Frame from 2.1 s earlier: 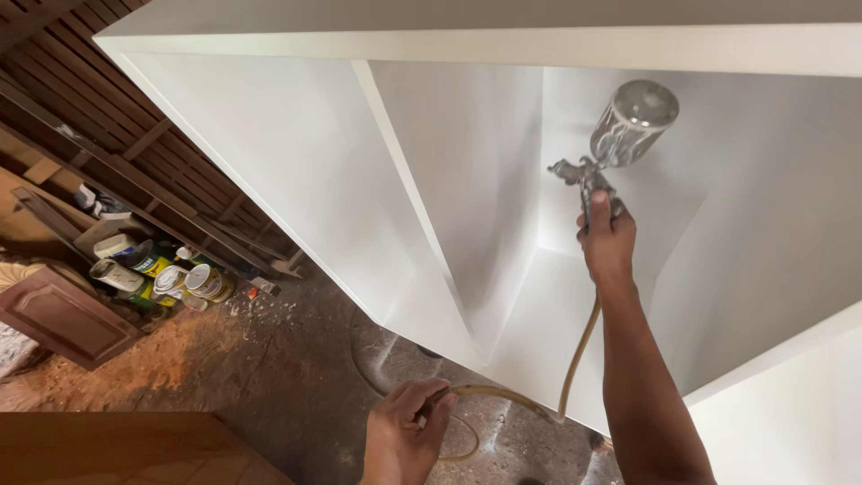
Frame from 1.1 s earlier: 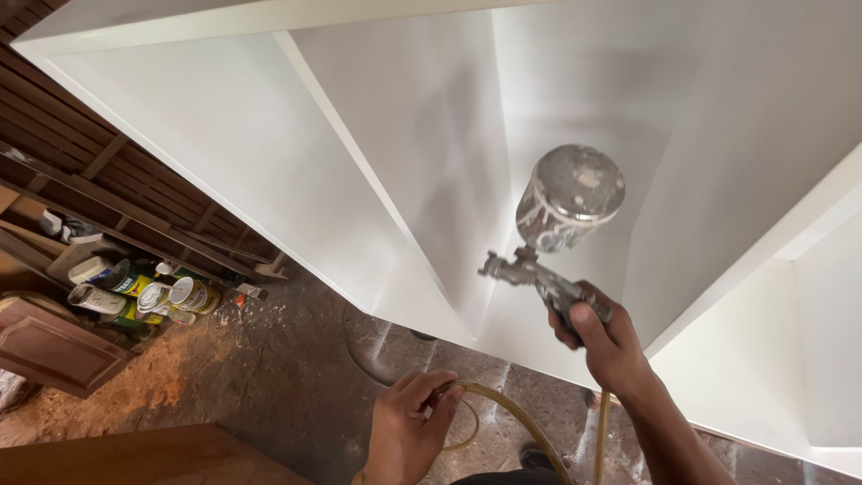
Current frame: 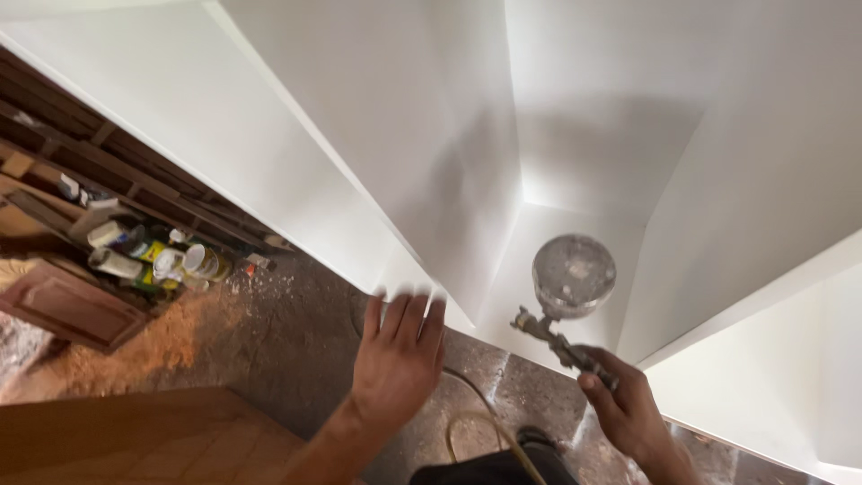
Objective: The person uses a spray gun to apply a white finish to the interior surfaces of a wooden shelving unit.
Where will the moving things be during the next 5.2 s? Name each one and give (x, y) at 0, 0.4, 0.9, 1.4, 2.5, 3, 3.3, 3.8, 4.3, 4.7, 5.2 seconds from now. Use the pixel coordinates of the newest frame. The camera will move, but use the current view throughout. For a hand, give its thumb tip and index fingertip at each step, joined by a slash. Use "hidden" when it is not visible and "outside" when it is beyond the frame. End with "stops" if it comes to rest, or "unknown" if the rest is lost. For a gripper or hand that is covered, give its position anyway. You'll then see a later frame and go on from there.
metal spray gun with paint cup: (559, 310) (574, 323) (577, 325) (570, 334) (562, 274) (521, 331) (553, 321) (553, 302) (534, 252) (584, 191) (546, 229)
long tan air hose: (498, 428) (474, 432) (469, 448) (470, 441) outside outside (411, 453) (421, 434) (530, 459) (479, 457) outside
left hand: (443, 332)/(436, 298) (448, 328)/(444, 284) (433, 211)/(411, 157) (410, 215)/(402, 149) outside (379, 338)/(388, 284) (431, 225)/(406, 171) (427, 253)/(410, 200) (521, 434)/(488, 365) (396, 447)/(387, 451) (347, 415)/(350, 394)
right hand: (578, 370)/(579, 356) (597, 389)/(584, 369) (605, 386)/(590, 372) (599, 392)/(587, 376) (567, 360)/(527, 308) (522, 411)/(518, 388) (554, 390)/(538, 376) (558, 365)/(544, 353) (539, 314)/(508, 305) (589, 278)/(540, 257) (572, 329)/(545, 315)

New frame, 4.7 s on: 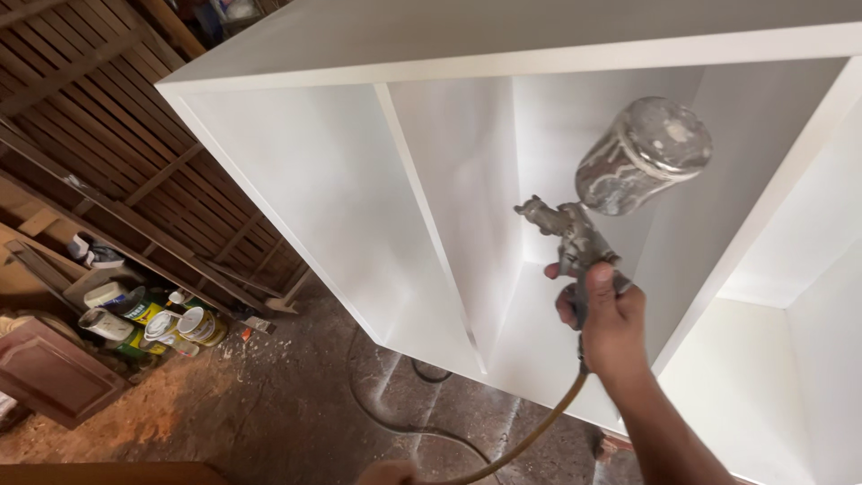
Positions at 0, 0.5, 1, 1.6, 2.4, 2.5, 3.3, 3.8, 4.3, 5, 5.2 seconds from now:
metal spray gun with paint cup: (593, 209) (565, 241) (594, 143) (581, 170) (593, 174) (593, 155) (562, 244) (583, 147) (570, 120) (559, 210) (566, 163)
long tan air hose: (512, 457) (500, 475) (513, 406) (527, 417) (530, 427) (524, 412) (532, 437) (530, 402) (520, 374) (534, 412) (534, 412)
left hand: (420, 474)/(410, 480) (390, 421)/(392, 402) (424, 416)/(423, 393) (448, 394)/(440, 379) (447, 404)/(442, 390) (445, 402)/(439, 387) (466, 398)/(459, 383) (444, 388)/(438, 375) (440, 381)/(434, 369) (469, 389)/(465, 377) (466, 392)/(462, 378)
right hand: (604, 265)/(560, 264) (593, 309)/(566, 314) (591, 174)/(570, 199) (584, 208)/(565, 225) (599, 213)/(578, 237) (594, 188)/(574, 212) (603, 307)/(567, 312) (594, 178)/(569, 207) (576, 133)/(559, 165) (609, 267)/(563, 280) (596, 211)/(564, 231)

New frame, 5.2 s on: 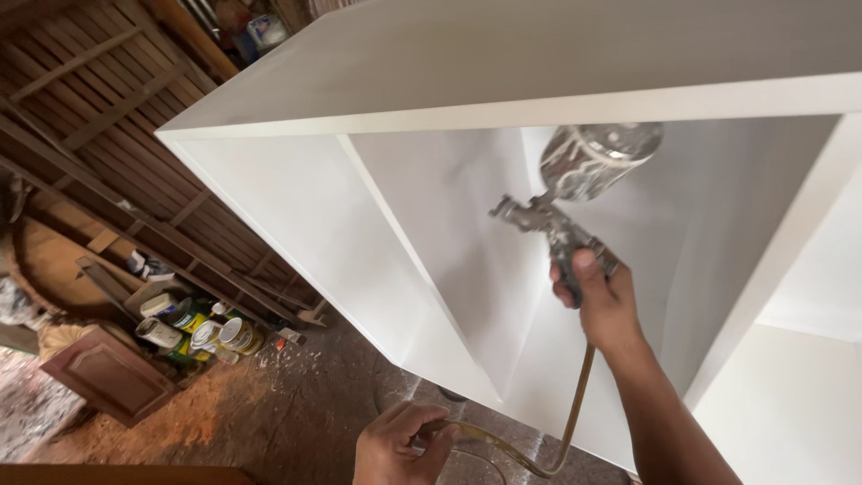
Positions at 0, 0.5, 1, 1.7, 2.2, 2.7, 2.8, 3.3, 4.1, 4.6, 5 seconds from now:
metal spray gun with paint cup: (558, 197) (458, 279) (432, 333) (402, 435) (374, 483) (323, 418) (317, 428) (400, 460) outside outside outside
long tan air hose: (519, 458) outside outside outside outside outside outside outside outside outside outside
left hand: (454, 428)/(451, 413) outside/(429, 480) outside (336, 461)/(363, 442) (316, 470)/outside outside outside outside outside outside outside
right hand: (586, 249)/(559, 266) (505, 311)/(513, 318) (486, 397)/(471, 366) outside/(437, 469) outside (336, 484)/(341, 438) outside/(342, 464) outside outside outside outside

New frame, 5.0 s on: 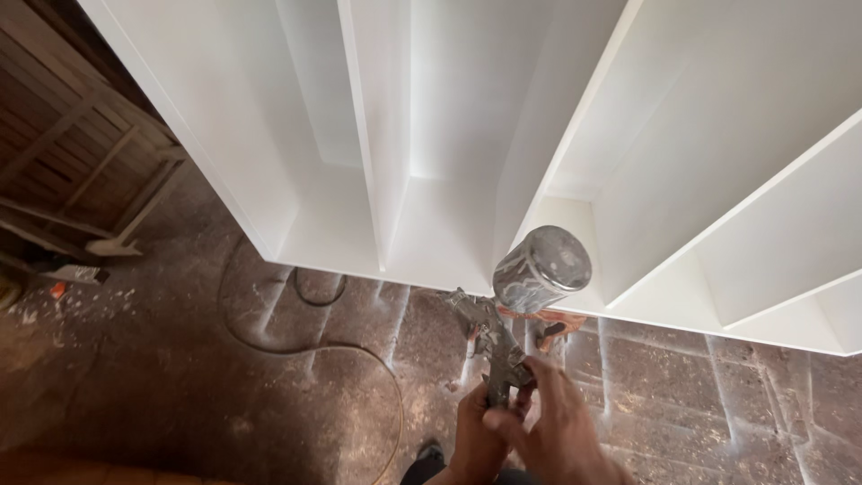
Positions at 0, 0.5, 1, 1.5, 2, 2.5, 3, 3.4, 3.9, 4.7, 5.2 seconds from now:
metal spray gun with paint cup: (509, 307) (497, 316) (474, 323) (401, 320) (405, 318) (412, 308) (469, 315) (444, 340) (431, 334) stops
long tan air hose: (396, 384) (353, 381) (346, 380) (332, 359) (331, 349) (346, 337) (386, 374) (372, 332) stops
left hand: (523, 399)/(525, 391) (495, 375)/(499, 372) (457, 418)/(459, 407) (421, 411)/(417, 414) (432, 405)/(424, 422) (441, 393)/(433, 407) (479, 415)/(476, 410) (441, 411)/(456, 415) (425, 416)/(434, 416) (435, 423)/(434, 422) (431, 412)/(435, 417)
right hand: (494, 417)/(527, 366) (445, 403)/(456, 384) (431, 432)/(437, 375) (590, 429)/(590, 387) (590, 415)/(598, 377) (585, 418)/(598, 378) (458, 447)/(483, 352) (418, 427)/(423, 397) (420, 421)/(421, 398) stops

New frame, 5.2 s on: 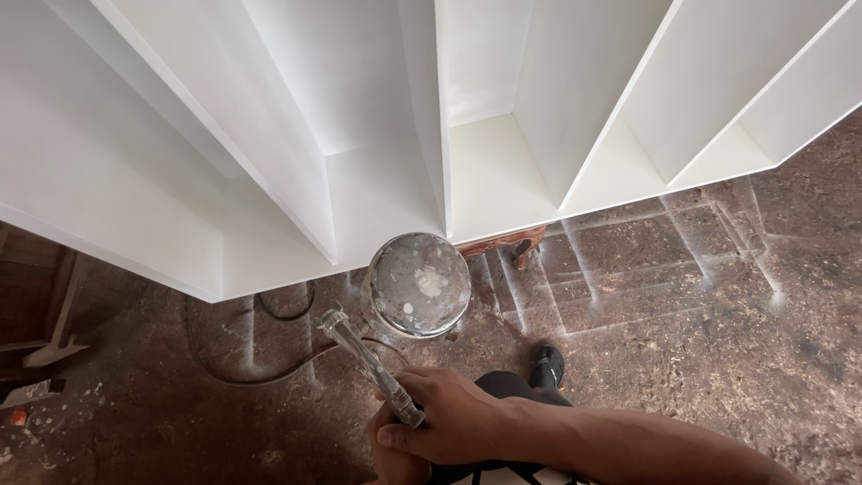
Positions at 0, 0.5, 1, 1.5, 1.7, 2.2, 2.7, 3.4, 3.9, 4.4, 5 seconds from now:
metal spray gun with paint cup: (380, 326) (381, 330) (382, 329) (389, 323) (395, 317) (391, 308) (405, 304) (439, 297) (447, 292) stops
long tan air hose: (310, 357) (311, 359) (309, 358) (311, 357) (323, 359) (328, 355) (325, 361) (333, 376) (329, 379) (329, 377) (333, 368)
left hand: (412, 399)/(420, 399) (416, 403)/(420, 401) (417, 401)/(421, 398) (370, 396)/(374, 377) (413, 379)/(416, 356) (422, 371)/(441, 362) (389, 407)/(408, 381) (459, 386)/(448, 377) (437, 386)/(450, 380) (451, 373)/(452, 362) (465, 374)/(454, 373)
right hand: (385, 438)/(385, 411) (389, 440)/(392, 417) (390, 438)/(384, 403) (393, 435)/(388, 401) (387, 431)/(385, 413) (387, 424)/(387, 394) (401, 419)/(398, 390) (422, 413)/(418, 382) (433, 401)/(431, 376) (441, 391)/(437, 366) (434, 398)/(429, 371)

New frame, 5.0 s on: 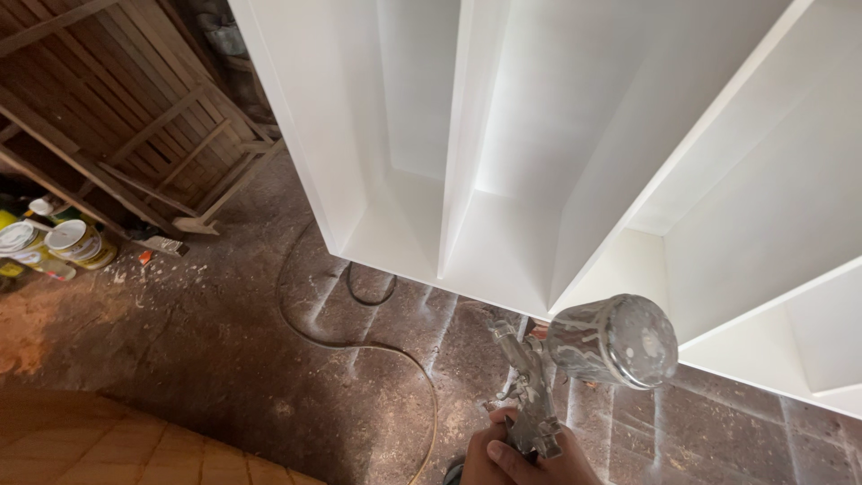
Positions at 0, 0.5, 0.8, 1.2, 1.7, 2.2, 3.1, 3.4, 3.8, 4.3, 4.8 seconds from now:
metal spray gun with paint cup: (552, 356) (583, 332) (639, 298) (710, 250) (681, 271) (721, 263) (743, 251) (747, 249) (749, 250) (743, 251) (745, 240)
long tan air hose: (415, 361) (455, 359) (513, 343) (584, 325) (588, 338) (602, 342) (589, 353) (594, 355) (590, 352) (592, 351) (608, 359)
left hand: (521, 444)/(508, 436) (571, 412)/(580, 411) (656, 388)/(654, 360) (703, 341)/(707, 322) (672, 382)/(666, 366) (695, 361)/(694, 352) (710, 350)/(697, 339) (721, 349)/(708, 338) (720, 351)/(706, 342) (724, 351)/(711, 339) (748, 353)/(725, 324)
right hand: (496, 445)/(498, 418) (528, 407)/(550, 351) (605, 367)/(595, 326) (698, 330)/(675, 296) (707, 354)/(670, 309) (724, 346)/(695, 299) (737, 340)/(718, 291) (741, 340)/(723, 287) (746, 341)/(726, 286) (743, 344)/(723, 293) (754, 323)/(728, 282)

